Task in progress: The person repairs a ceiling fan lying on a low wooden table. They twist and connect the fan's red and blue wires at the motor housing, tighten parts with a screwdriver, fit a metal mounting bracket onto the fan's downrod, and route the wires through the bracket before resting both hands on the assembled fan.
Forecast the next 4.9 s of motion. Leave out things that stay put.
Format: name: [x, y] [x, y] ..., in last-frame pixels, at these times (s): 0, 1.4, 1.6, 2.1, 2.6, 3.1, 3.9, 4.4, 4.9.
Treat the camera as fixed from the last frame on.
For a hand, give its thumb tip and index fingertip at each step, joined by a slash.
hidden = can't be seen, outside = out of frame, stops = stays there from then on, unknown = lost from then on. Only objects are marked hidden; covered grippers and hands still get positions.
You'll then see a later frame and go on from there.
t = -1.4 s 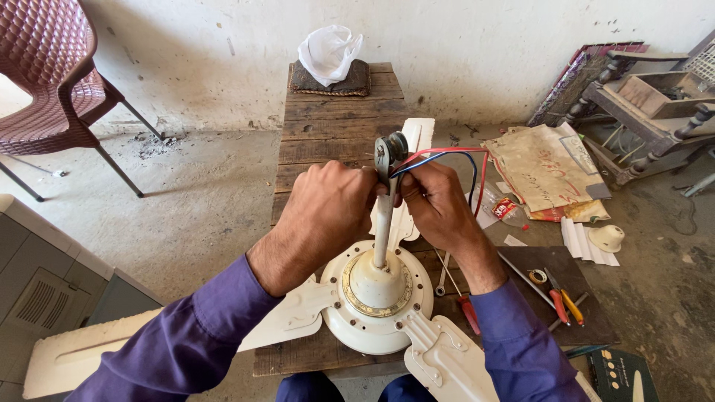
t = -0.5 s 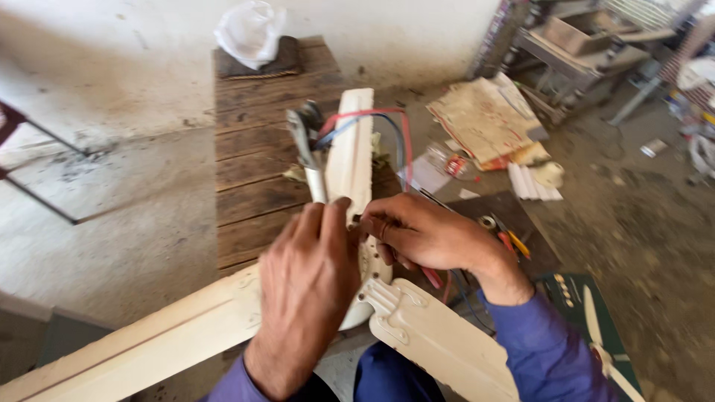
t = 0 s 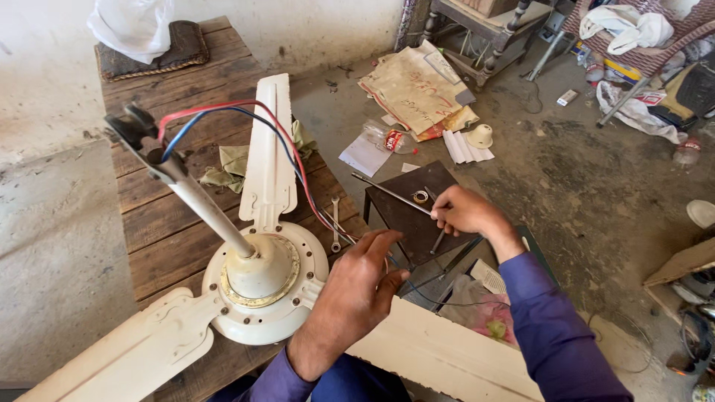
silver combination spanner: [336, 224] [335, 189] [334, 127] [184, 163] [187, 164] [186, 167] [192, 161] [207, 160] [205, 192]
T-handle socket wrench: [404, 200] [264, 210] stops
cream ceiling fan with downrod: [264, 275] [264, 275] [264, 275] [239, 269] [243, 265] stops
left hand: [401, 275]/[399, 238] [244, 276]/[247, 259] [156, 214]/[123, 181] [163, 159]/[149, 139] [168, 154]/[155, 159] [175, 152]/[161, 169] [173, 151]/[213, 149] [171, 155]/[196, 158] [163, 156]/[188, 152]
right hand: [434, 214]/[434, 220] [334, 156]/[341, 161] [357, 115]/[351, 113] [202, 181]/[199, 156] [209, 165]/[196, 125] [210, 184]/[209, 167] [213, 185]/[200, 137] [231, 178]/[228, 163] [201, 183]/[203, 181]

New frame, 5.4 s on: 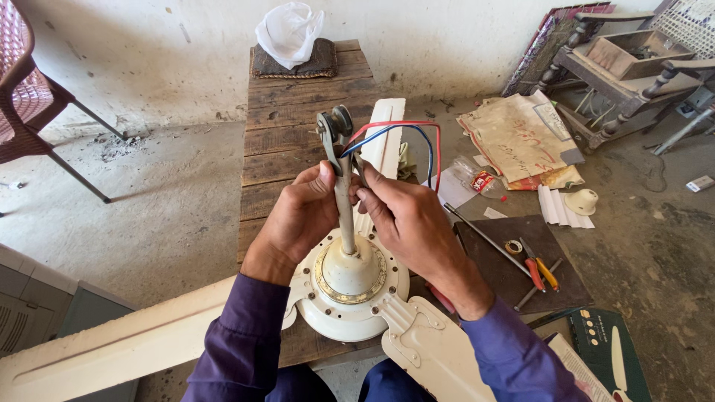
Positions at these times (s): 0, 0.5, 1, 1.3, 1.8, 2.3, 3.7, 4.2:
silver combination spanner: [363, 179] [405, 215] [363, 175] [399, 222] [365, 174] [381, 194] [363, 174] [371, 179]
right hand: [359, 190]/[355, 161] [368, 179]/[358, 195] [362, 187]/[359, 155] [362, 185]/[357, 203] [360, 184]/[360, 155] [369, 182]/[372, 193] [363, 185]/[354, 163] [367, 189]/[370, 195]

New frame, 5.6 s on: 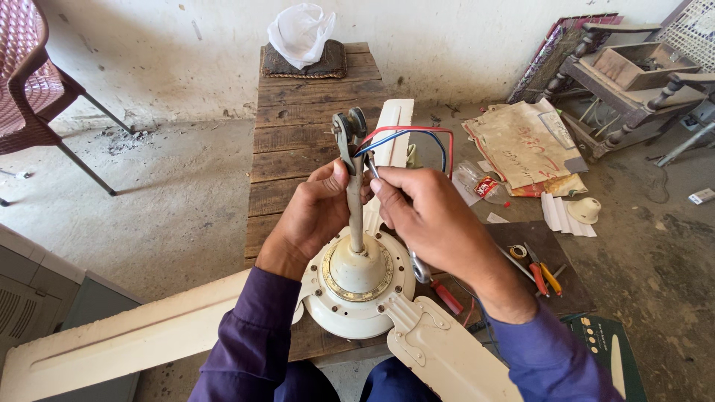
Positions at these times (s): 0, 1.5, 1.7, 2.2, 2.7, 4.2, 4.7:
silver combination spanner: [394, 221] [417, 241] [429, 243] hidden hidden hidden hidden
left hand: [345, 170]/[352, 172] [360, 185]/[360, 185] [347, 219]/[338, 207] [329, 286]/[314, 246] [343, 281]/[313, 223] [321, 269]/[298, 224] [319, 269]/[296, 224]
right hand: [367, 182]/[380, 207] [428, 260]/[430, 238] [436, 265]/[442, 249] [405, 280]/[415, 269] [342, 288]/[391, 210] [345, 283]/[385, 217] [345, 283]/[385, 217]

